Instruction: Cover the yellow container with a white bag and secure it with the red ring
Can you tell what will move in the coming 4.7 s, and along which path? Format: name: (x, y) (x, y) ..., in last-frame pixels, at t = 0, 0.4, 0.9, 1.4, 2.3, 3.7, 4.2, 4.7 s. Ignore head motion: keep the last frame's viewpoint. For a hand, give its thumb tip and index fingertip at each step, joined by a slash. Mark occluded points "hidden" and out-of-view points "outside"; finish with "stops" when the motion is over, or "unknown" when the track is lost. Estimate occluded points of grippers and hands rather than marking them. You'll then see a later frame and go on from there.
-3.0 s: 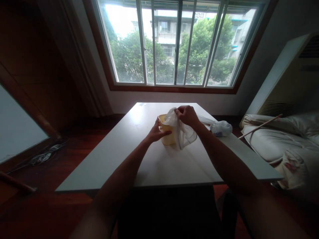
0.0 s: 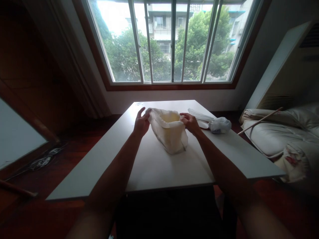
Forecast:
yellow plastic container: (171, 130) (171, 130) (170, 130) (172, 125) (178, 127) (177, 128) (165, 126) hidden
translucent white bag: (168, 130) (169, 134) (171, 134) (171, 130) (176, 133) (175, 133) (170, 130) hidden
left hand: (150, 113)/(148, 110) (153, 122)/(152, 121) (170, 139)/(156, 118) (169, 140)/(159, 117) (169, 142)/(166, 120) (170, 142)/(165, 120) (166, 137)/(154, 117) unknown
right hand: (181, 118)/(179, 115) (181, 116)/(180, 114) (175, 139)/(173, 130) (186, 123)/(184, 118) (173, 134)/(172, 136) (175, 128)/(173, 130) (195, 122)/(194, 122) (195, 129)/(193, 127)

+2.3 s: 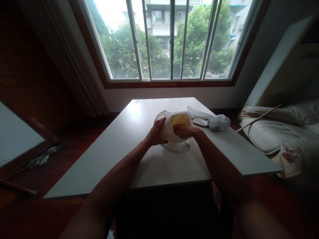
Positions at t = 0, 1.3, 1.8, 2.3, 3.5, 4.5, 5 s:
yellow plastic container: (177, 125) (175, 125) (164, 124) hidden (159, 128) stops
translucent white bag: (174, 130) (173, 131) (169, 128) hidden (157, 135) stops
red rectangular ring: (200, 121) (200, 121) (197, 122) (195, 122) (161, 110) (160, 108) (160, 111)
left hand: (168, 140)/(165, 117) (168, 140)/(163, 117) (164, 134)/(152, 114) unknown
right hand: (171, 132)/(171, 133) (174, 125)/(171, 127) (193, 120)/(193, 119) (194, 126)/(192, 125) (175, 115)/(171, 113) (171, 117)/(169, 111) (168, 116)/(164, 112)

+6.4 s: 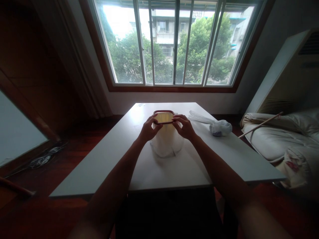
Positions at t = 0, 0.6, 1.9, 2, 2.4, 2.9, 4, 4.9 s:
left hand: (162, 125)/(158, 124) (159, 122)/(157, 121) (164, 122)/(163, 121) (162, 122)/(162, 121) (158, 122)/(158, 122) (155, 118)/(156, 114) (157, 121)/(158, 119) (158, 123)/(159, 119)
right hand: (174, 123)/(171, 120) (178, 120)/(173, 114) (168, 123)/(165, 121) (169, 123)/(167, 120) (174, 121)/(173, 121) (177, 118)/(173, 114) (178, 118)/(176, 118) (181, 123)/(177, 121)

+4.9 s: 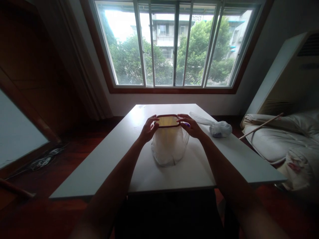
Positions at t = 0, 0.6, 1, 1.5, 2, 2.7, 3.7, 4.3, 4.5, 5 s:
right hand: (181, 124)/(177, 123) (180, 120)/(175, 117) (173, 124)/(170, 123) (170, 126)/(167, 121) (177, 119)/(174, 121) (179, 123)/(173, 119) (176, 122)/(176, 120) (175, 126)/(174, 126) (177, 123)/(175, 124) (179, 120)/(175, 116)

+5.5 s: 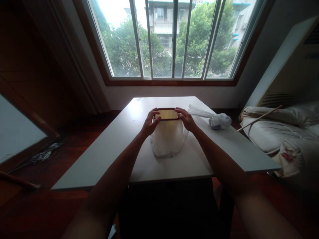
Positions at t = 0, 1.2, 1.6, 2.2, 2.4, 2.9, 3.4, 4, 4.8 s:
yellow plastic container: (168, 129) (169, 127) (177, 122) (196, 111) (198, 111) (199, 110) (204, 110) stops
translucent white bag: (168, 136) (171, 133) (179, 128) (192, 116) (193, 115) (194, 114) (198, 112) stops
red rectangular ring: (167, 114) (170, 113) (178, 110) (198, 102) (200, 103) (201, 102) (205, 101) stops
left hand: (160, 117)/(160, 115) (162, 121)/(161, 116) (167, 131)/(164, 124) (167, 136)/(165, 131) (167, 136)/(165, 131) (167, 136)/(165, 131) (167, 136)/(165, 131) (162, 126)/(160, 121) (161, 130)/(158, 126)
right hand: (178, 113)/(174, 111) (181, 118)/(178, 115) (187, 115)/(184, 114) (202, 107)/(200, 107) (204, 108)/(202, 106) (202, 108)/(206, 102) (190, 118)/(191, 114) (175, 126)/(178, 120) (173, 130)/(177, 125)

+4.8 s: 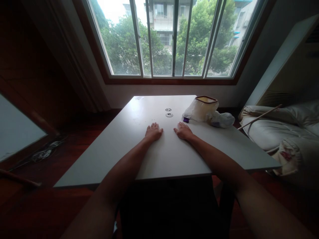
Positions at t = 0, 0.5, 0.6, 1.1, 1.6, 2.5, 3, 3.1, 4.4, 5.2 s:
yellow plastic container: (205, 108) (205, 108) (205, 108) (204, 107) (179, 107) (170, 124) (169, 125) (170, 126) (175, 121) (175, 121)
translucent white bag: (200, 111) (200, 111) (200, 111) (200, 110) (177, 113) (167, 129) (166, 130) (166, 130) (177, 123) (181, 99)
red rectangular ring: (206, 100) (206, 100) (206, 100) (206, 100) (180, 100) (166, 110) (167, 111) (168, 110) (135, 120) (135, 120)
left hand: (162, 129)/(159, 124) (163, 129)/(161, 126) (164, 129)/(163, 127) (165, 131)/(163, 127) (167, 120)/(165, 109) (164, 116)/(166, 117) stops
right hand: (174, 129)/(178, 124) (179, 124)/(179, 122) (188, 114)/(187, 114) (203, 108)/(204, 104) (185, 112)/(184, 111) (172, 118)/(176, 106) (168, 126)/(169, 111) (168, 127)/(170, 113) (187, 117)/(188, 117) (177, 84)/(174, 82)

